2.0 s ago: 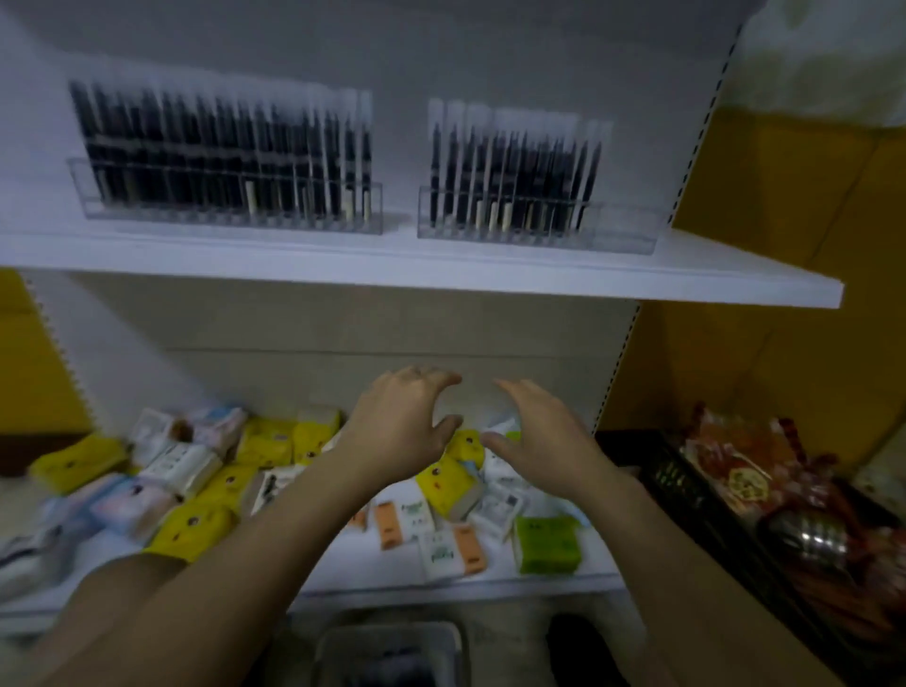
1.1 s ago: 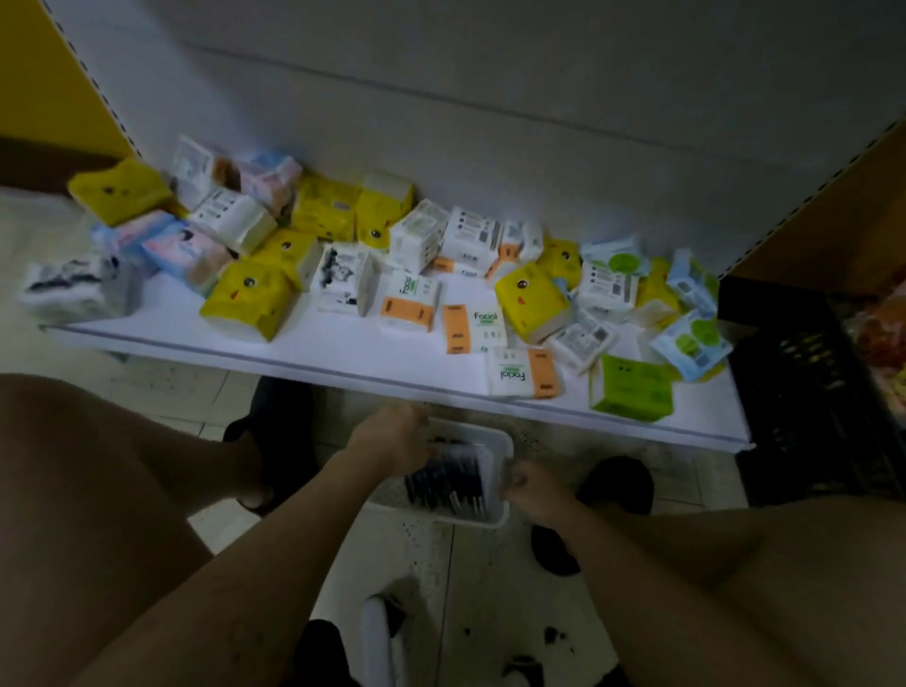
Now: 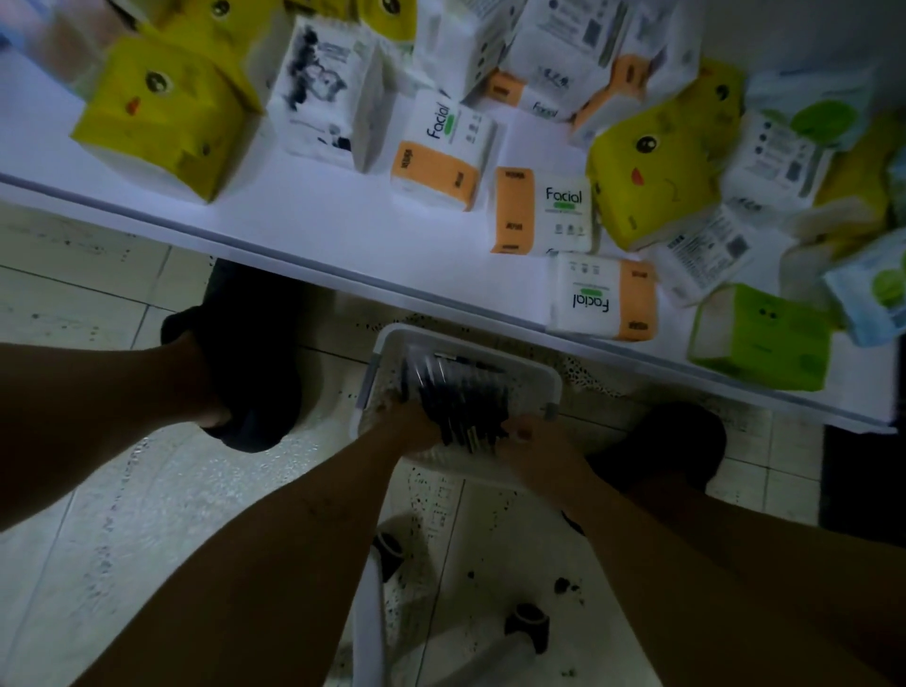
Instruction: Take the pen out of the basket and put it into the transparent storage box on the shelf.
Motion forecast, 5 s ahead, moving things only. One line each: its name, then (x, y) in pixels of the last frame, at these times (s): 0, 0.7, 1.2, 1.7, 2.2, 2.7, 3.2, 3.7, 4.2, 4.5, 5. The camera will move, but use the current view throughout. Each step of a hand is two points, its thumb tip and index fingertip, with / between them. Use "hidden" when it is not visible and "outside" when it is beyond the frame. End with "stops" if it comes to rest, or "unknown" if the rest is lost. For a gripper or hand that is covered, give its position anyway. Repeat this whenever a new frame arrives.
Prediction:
black pen with clear cap: hidden hidden (411, 407) (405, 381) (580, 361) hidden hidden hidden hidden hidden hidden
black pen with clear cap: hidden hidden hidden (482, 407) (624, 350) hidden hidden hidden hidden hidden hidden
left hand: (439, 423)/(431, 408) (421, 446)/(407, 413) (411, 407)/(424, 399) (402, 395)/(409, 379) (613, 352)/(585, 373) unknown
right hand: (498, 437)/(494, 428) (463, 437)/(468, 446) (488, 425)/(496, 437) (490, 431)/(482, 416) (644, 358)/(616, 386) unknown

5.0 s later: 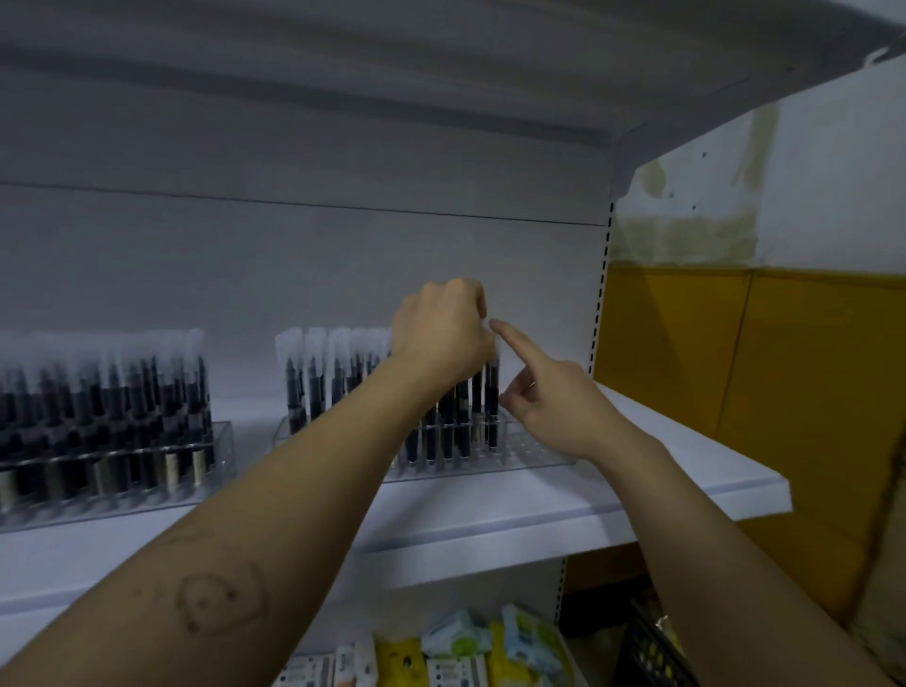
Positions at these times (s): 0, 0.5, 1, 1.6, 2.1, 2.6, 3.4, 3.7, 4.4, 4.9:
left hand: (479, 327)/(479, 318) (485, 348)/(483, 304) (437, 451)/(431, 390) outside/(363, 672) outside outside outside outside outside outside
right hand: (500, 394)/(489, 315) (491, 406)/(512, 311) (459, 472)/(461, 393) outside/(400, 658) outside outside outside outside outside outside

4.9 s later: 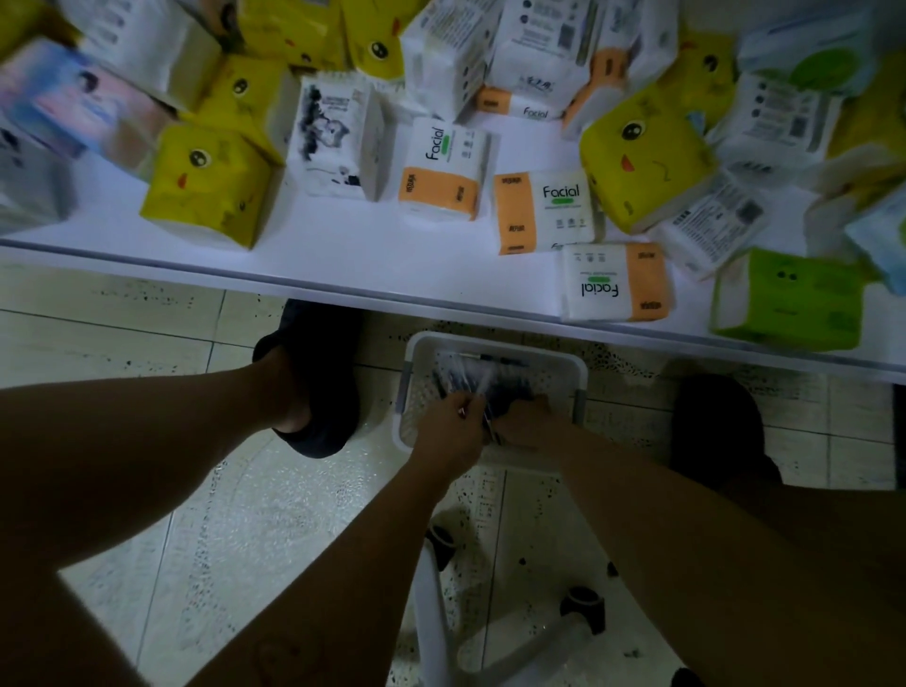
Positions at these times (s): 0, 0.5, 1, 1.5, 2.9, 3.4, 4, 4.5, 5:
black pen with cream end: (477, 397) (460, 387) (509, 352) outside hidden hidden hidden hidden hidden
black pen with cream end: hidden (516, 426) (572, 354) outside hidden hidden hidden hidden hidden
left hand: (480, 393)/(486, 408) (467, 379)/(475, 400) (525, 345)/(529, 343) outside unknown
right hand: (501, 418)/(506, 436) (508, 416)/(517, 424) (565, 357)/(550, 369) outside unknown

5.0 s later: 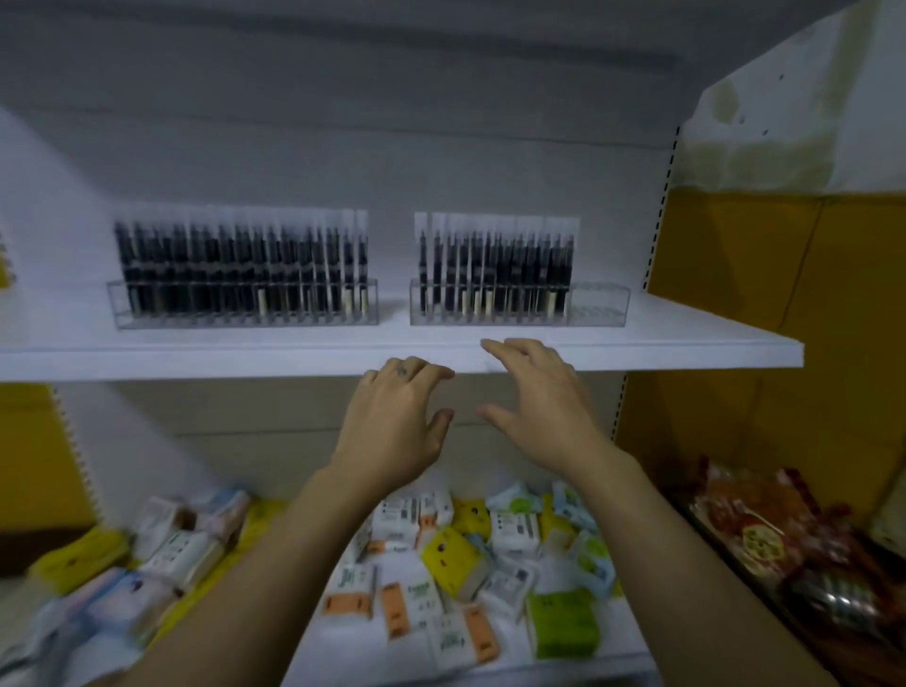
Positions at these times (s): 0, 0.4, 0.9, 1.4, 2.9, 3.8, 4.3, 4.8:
left hand: (454, 404)/(451, 364) (429, 559)/(417, 511) outside/(406, 680) outside outside outside outside outside
right hand: (477, 401)/(484, 334) (439, 579)/(447, 514) outside/(431, 670) outside outside outside outside outside

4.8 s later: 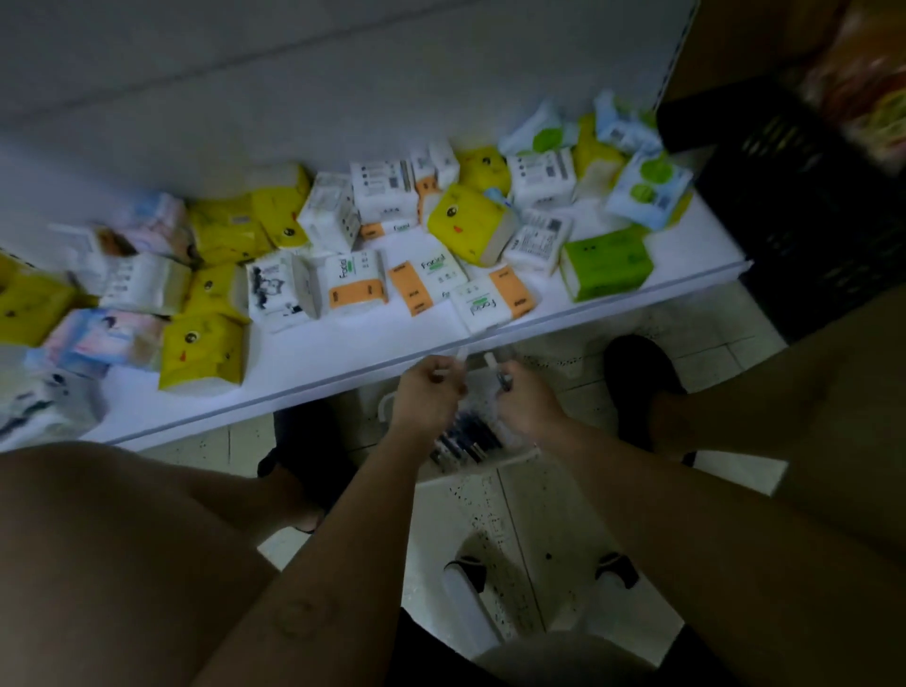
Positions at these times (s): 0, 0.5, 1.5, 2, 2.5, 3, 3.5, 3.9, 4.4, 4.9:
black pen with clear cap: (456, 365) (493, 306) hidden hidden hidden hidden hidden hidden hidden hidden
black pen with cream end: (498, 373) (546, 234) hidden hidden hidden hidden hidden hidden hidden hidden
left hand: (461, 356)/(465, 369) (511, 232)/(512, 241) unknown
right hand: (497, 391)/(489, 375) (531, 231)/(526, 263) unknown

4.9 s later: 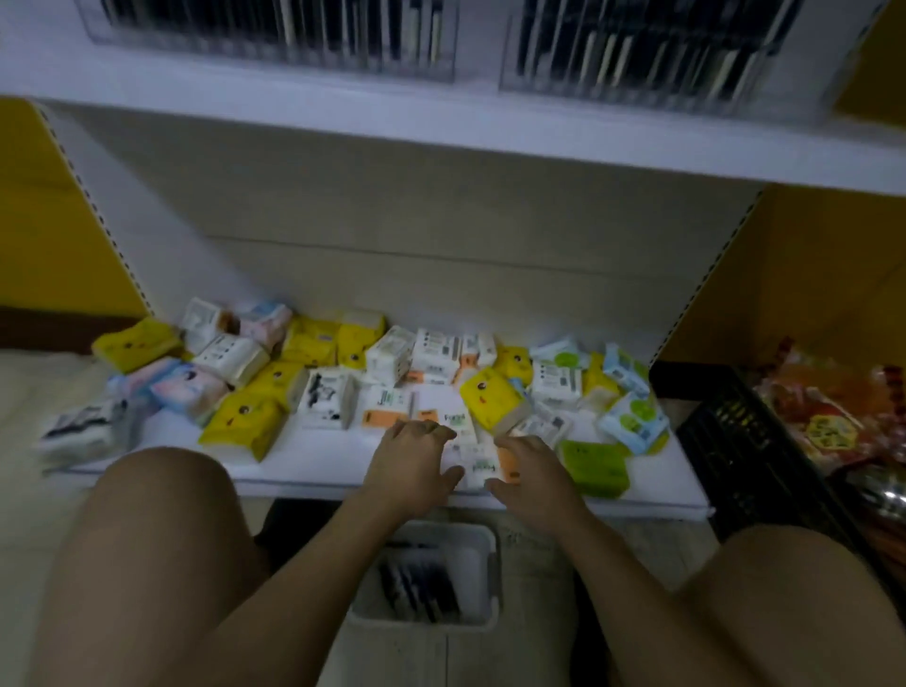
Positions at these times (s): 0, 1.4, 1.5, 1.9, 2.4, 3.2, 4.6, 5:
black pen with clear cap: hidden hidden hidden (392, 568) (382, 555) (389, 548) (613, 348) (823, 113)
black pen with cream end: hidden hidden hidden hidden hidden (439, 582) (657, 355) (862, 146)
left hand: (468, 464)/(457, 425) (419, 594)/(406, 594) (419, 597)/(408, 592) (405, 588)/(408, 591) (384, 559)/(393, 569) (387, 549)/(398, 553) (646, 298)/(649, 296) (873, 33)/outside
right hand: (482, 475)/(493, 434) (450, 584)/(459, 583) (450, 588)/(460, 577) (440, 594)/(450, 601) (427, 589)/(432, 601) (442, 586)/(446, 592) (654, 302)/(656, 284) (880, 61)/outside

